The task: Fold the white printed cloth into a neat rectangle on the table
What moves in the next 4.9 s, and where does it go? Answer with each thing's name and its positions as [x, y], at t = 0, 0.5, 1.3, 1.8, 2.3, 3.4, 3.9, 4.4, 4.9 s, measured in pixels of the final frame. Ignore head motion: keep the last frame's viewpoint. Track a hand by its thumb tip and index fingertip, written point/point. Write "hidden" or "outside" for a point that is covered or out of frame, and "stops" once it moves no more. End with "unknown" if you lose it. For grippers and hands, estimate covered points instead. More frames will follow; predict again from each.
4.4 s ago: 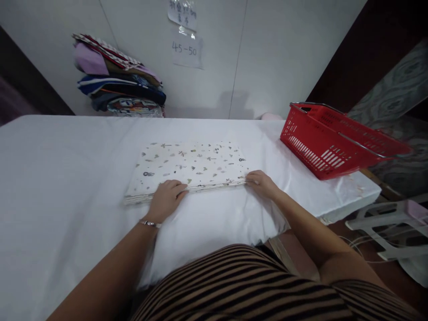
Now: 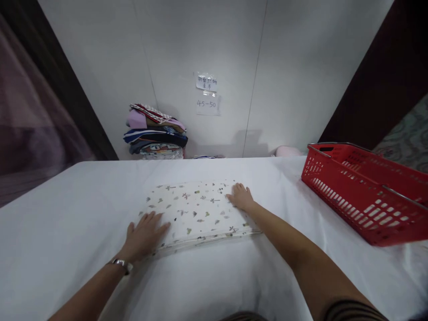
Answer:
left hand: [164, 227]/[166, 219] [170, 198]/[162, 190] [184, 195]/[180, 187] [167, 213]/[165, 202] [141, 243]/[145, 239] [139, 252]/[146, 253] [136, 262]/[144, 258] [132, 267]/[141, 259] [165, 258]/[166, 243]
right hand: [229, 194]/[234, 185] [227, 189]/[232, 182] [204, 191]/[208, 183] [202, 212]/[203, 200] [190, 239]/[186, 241] [182, 244]/[182, 248] [181, 247]/[182, 248] [182, 250]/[178, 248] [182, 251]/[176, 248]

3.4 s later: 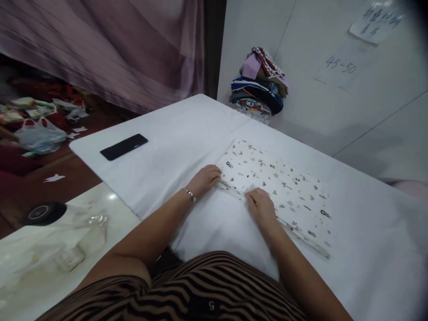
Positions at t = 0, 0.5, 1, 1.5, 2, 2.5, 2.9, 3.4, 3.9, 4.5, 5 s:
white printed cloth: [274, 189] [271, 187] [271, 189] [275, 190] [272, 186] [270, 181] stops
left hand: [221, 177]/[222, 181] [217, 182]/[220, 183] [212, 182]/[218, 182] [233, 195]/[236, 185] [240, 206]/[247, 193] [243, 202]/[249, 195] [262, 203]/[261, 203] stops
right hand: [248, 195]/[244, 197] [246, 197]/[244, 197] [245, 199]/[241, 195] [245, 200]/[240, 194] [251, 210]/[246, 201] [302, 234]/[295, 224] [290, 221]/[284, 218] stops

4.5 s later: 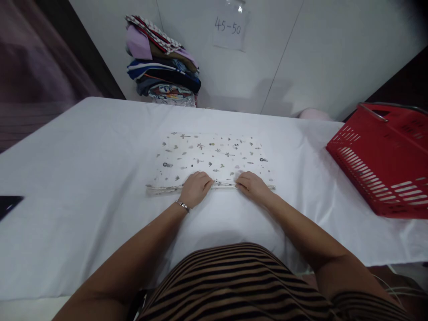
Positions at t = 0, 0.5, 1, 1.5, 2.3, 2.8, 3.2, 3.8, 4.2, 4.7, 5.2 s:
left hand: [213, 181]/[211, 186] [213, 183]/[212, 186] [215, 185]/[215, 185] [215, 184]/[213, 185] [227, 186]/[227, 188] [227, 185]/[228, 186] [225, 187]/[228, 185] [220, 188]/[225, 187] [220, 188]/[227, 184] [224, 189]/[225, 187] [223, 189]/[225, 187]
right hand: [237, 185]/[235, 185] [238, 184]/[237, 186] [237, 184]/[236, 186] [237, 184]/[236, 186] [237, 185]/[236, 186] [235, 189]/[233, 184] [236, 185]/[234, 184] [238, 186]/[234, 186] [239, 188]/[235, 187] [246, 188]/[241, 185] [270, 176]/[271, 177]

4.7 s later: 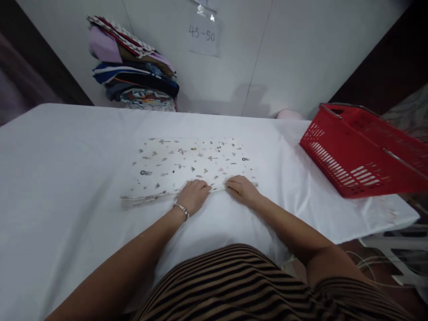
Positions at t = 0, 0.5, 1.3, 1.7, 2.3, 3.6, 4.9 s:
left hand: [208, 192]/[210, 190] [208, 192]/[210, 190] [210, 194]/[211, 194] [208, 195]/[210, 195] [173, 199]/[176, 196] [130, 194]/[131, 197] [126, 209]/[125, 208]
right hand: [230, 188]/[225, 186] [252, 175]/[254, 175] [250, 178]/[255, 178] [235, 184]/[233, 179] [199, 197]/[194, 192] [181, 199]/[179, 196] [133, 203]/[136, 205]

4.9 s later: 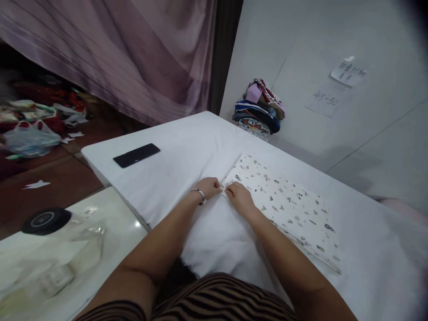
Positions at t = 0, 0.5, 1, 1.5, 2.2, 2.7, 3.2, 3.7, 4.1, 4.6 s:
white printed cloth: [281, 202] [281, 202] [280, 203] [282, 205] [280, 201] [275, 195] [274, 195] [272, 195] [267, 192] [263, 192]
left hand: [220, 191]/[218, 189] [221, 191]/[218, 190] [220, 192]/[219, 188] [220, 188]/[221, 185] [222, 184]/[219, 171] [223, 182]/[220, 169] [224, 181]/[220, 171] [226, 182]/[220, 173] stops
right hand: [227, 190]/[226, 192] [229, 189]/[227, 192] [226, 193]/[226, 193] [225, 196]/[224, 191] [226, 200]/[223, 194] [268, 235]/[266, 217] [295, 232]/[294, 217] [275, 185]/[278, 178] [283, 185]/[286, 180] [301, 194]/[308, 191]

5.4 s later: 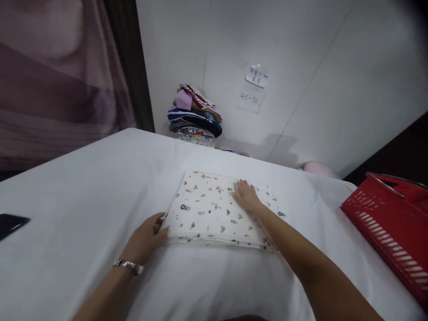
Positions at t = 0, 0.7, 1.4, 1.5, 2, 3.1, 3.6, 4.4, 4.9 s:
white printed cloth: [226, 210] [227, 211] [227, 210] [228, 210] [228, 210] [257, 201] [264, 214] [252, 209] [231, 217]
left hand: [169, 225]/[166, 215] [166, 229]/[167, 216] [164, 228]/[160, 213] [165, 227]/[160, 213] [167, 226]/[161, 212] [272, 211]/[272, 188] [292, 248]/[295, 233] [239, 203]/[231, 180] [164, 236]/[160, 224]
right hand: [234, 192]/[238, 183] [196, 186]/[201, 175] [186, 190]/[191, 179] [185, 192]/[190, 181] [202, 194]/[207, 182] [255, 190]/[242, 187] unknown

